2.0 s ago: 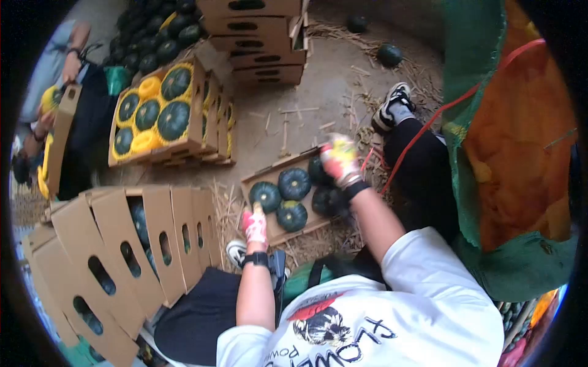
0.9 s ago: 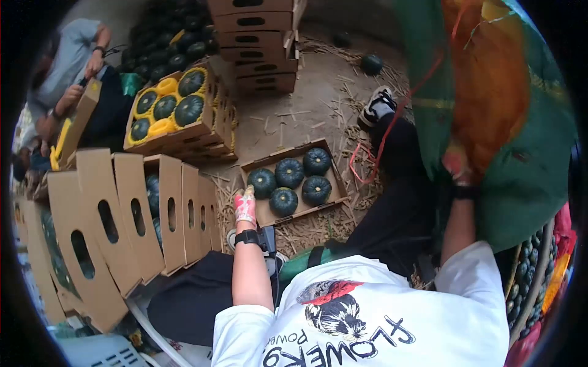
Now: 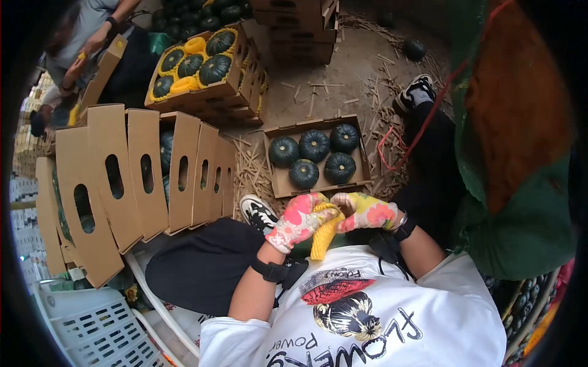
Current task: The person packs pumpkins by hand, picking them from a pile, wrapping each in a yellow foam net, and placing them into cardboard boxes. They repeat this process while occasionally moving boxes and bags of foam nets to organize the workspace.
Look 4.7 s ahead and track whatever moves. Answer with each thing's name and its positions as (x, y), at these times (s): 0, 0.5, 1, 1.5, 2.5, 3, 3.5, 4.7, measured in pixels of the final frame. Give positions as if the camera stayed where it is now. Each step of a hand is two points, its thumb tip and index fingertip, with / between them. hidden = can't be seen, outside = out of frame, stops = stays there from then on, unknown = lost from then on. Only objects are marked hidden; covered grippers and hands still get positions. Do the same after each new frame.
dark green pumpkin: (304, 173) (304, 173) (300, 172) (306, 183) (307, 190) (295, 169) (290, 173) (290, 173)
yellow foam net: (324, 229) (318, 186) (256, 177) (283, 167) (311, 183) (298, 164) (290, 173) (290, 173)
left hand: (333, 215)/(331, 210) (309, 194)/(305, 186) (255, 182)/(252, 171) (304, 191)/(295, 164) (319, 205)/(306, 169) (306, 180)/(295, 159) (275, 171)/(265, 169) (296, 180)/(289, 171)
right hand: (339, 228)/(326, 212) (332, 179)/(330, 169) (294, 174)/(294, 158) (318, 150)/(312, 153) (310, 169)/(302, 177) (320, 187)/(322, 183) (487, 122)/(493, 119) (332, 175)/(335, 164)

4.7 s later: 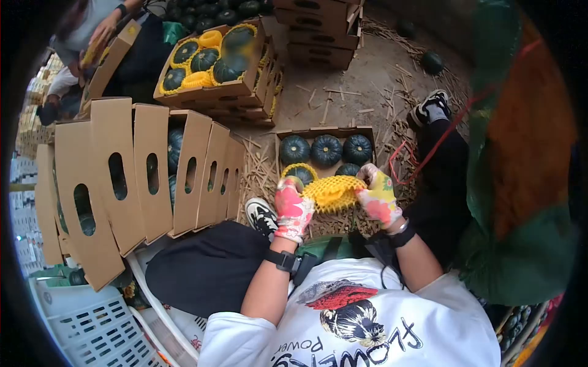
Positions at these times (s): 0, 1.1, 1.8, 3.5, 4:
dark green pumpkin: (294, 150) (309, 183) (323, 190) (294, 150) (295, 152)
yellow foam net: (334, 193) (280, 161) (305, 170) (295, 148) (295, 151)
left hand: (307, 191)/(302, 182) (297, 187)/(290, 157) (314, 199)/(312, 169) (306, 167)/(301, 147) (298, 167)/(291, 157)
right hand: (346, 191)/(350, 180) (310, 164)/(305, 155) (338, 163)/(332, 161) (346, 196)/(345, 169) (509, 184)/(512, 180)

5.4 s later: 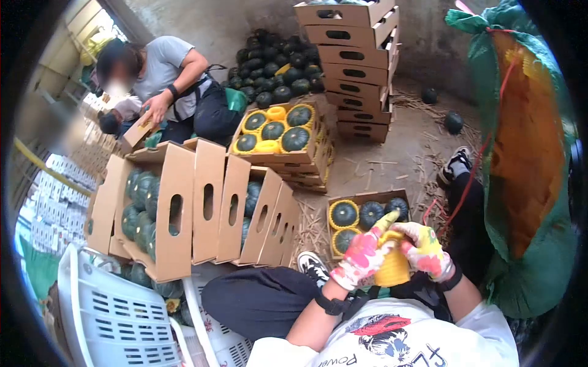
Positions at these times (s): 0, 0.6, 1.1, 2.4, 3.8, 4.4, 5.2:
dark green pumpkin: (371, 215) (371, 215) (369, 211) (369, 231) (376, 222) stops
yellow foam net: (391, 261) (379, 238) (347, 224) (371, 225) (377, 221) stops
left hand: (390, 246)/(391, 214) (373, 249)/(372, 239) (343, 232)/(343, 221) (373, 232)/(362, 216) (375, 231)/(362, 215) (369, 239)/(360, 227) (391, 258)/(396, 245)
right hand: (402, 246)/(393, 228) (389, 235)/(387, 225) (370, 224)/(364, 200) (385, 216)/(385, 215) (522, 172)/(522, 164) (500, 165)/(503, 157) (395, 278)/(389, 266)

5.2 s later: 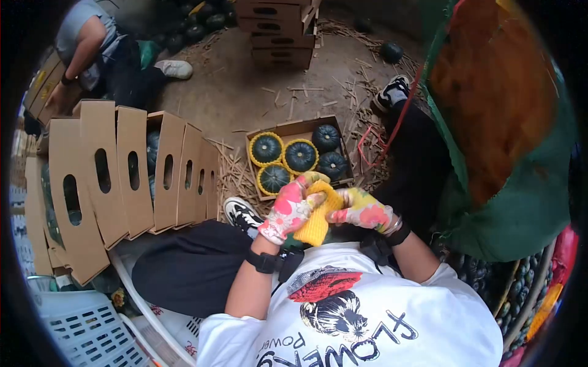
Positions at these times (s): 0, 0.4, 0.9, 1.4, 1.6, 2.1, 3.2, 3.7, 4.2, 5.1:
dark green pumpkin: (332, 165) (332, 165) (332, 165) (328, 152) (333, 159) (336, 168) (331, 173) (334, 159) stops
yellow foam net: (318, 215) (324, 206) (314, 187) (289, 175) (293, 161) (295, 166) (334, 171) (336, 160) stops
left hand: (323, 198)/(328, 180) (330, 191)/(333, 189) (307, 178)/(311, 176) (288, 179)/(286, 174) (283, 167)/(287, 154) (303, 170)/(302, 156) (341, 190)/(334, 152) (342, 175)/(339, 149) (330, 178)/(327, 165) (335, 171)/(336, 160)
right hand: (332, 221)/(323, 207) (335, 188)/(326, 182) (323, 180)/(323, 175) (336, 147)/(322, 132) (360, 139)/(338, 130) (339, 152)/(338, 141) (337, 154)/(327, 160) (347, 176)/(349, 171) (443, 92)/(450, 81) (340, 175)/(334, 165)

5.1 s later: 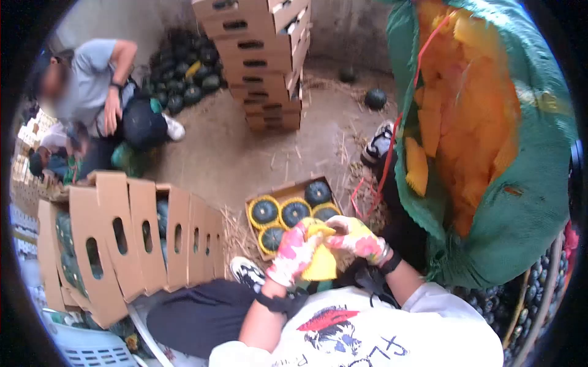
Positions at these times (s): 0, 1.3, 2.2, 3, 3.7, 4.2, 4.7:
dark green pumpkin: (318, 193) (314, 183) (304, 232) (305, 194) (318, 193) stops
yellow foam net: (319, 256) (285, 215) (289, 214) (309, 197) (318, 193) stops
yellow foam net: (416, 166) (416, 166) (416, 166) (416, 166) (416, 166) (372, 184) (300, 269)
left hand: (321, 236)/(322, 226) (287, 217)/(282, 210) (290, 232)/(299, 213) (317, 192)/(305, 179) (325, 199)/(315, 183) (302, 227)/(287, 196) (307, 245)/(307, 237)
right hand: (327, 239)/(322, 229) (308, 194)/(313, 168) (304, 219)/(293, 219) (320, 195)/(321, 195) (400, 176)/(397, 158) (373, 191)/(375, 167) (316, 258)/(313, 255)

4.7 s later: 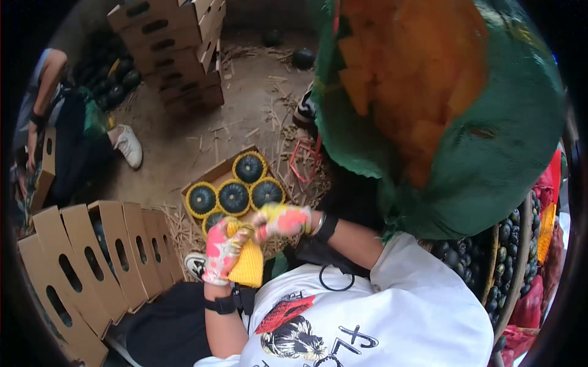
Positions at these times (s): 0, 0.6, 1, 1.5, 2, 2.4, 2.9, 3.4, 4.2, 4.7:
yellow foam net: (245, 257) (233, 219) (239, 219) (253, 216) (248, 219) stops
yellow foam net: hidden hidden hidden hidden (345, 110) (254, 235) (235, 208) (219, 178) (220, 173) (188, 165)
left hand: (244, 230)/(243, 220) (231, 214)/(230, 206) (238, 221)/(223, 203) (253, 218)/(248, 217) (216, 199)/(204, 190) (239, 224)/(238, 208) (232, 209)/(230, 198) (218, 174)/(216, 167) (225, 183)/(221, 178) (161, 148)/(161, 140)
right hand: (259, 242)/(256, 238) (239, 225)/(233, 209) (252, 216)/(251, 212) (383, 75)/(378, 57) (346, 106)/(363, 80) (251, 222)/(246, 211) (244, 205)/(242, 201) (224, 181)/(224, 182) (194, 112)/(186, 100) outside

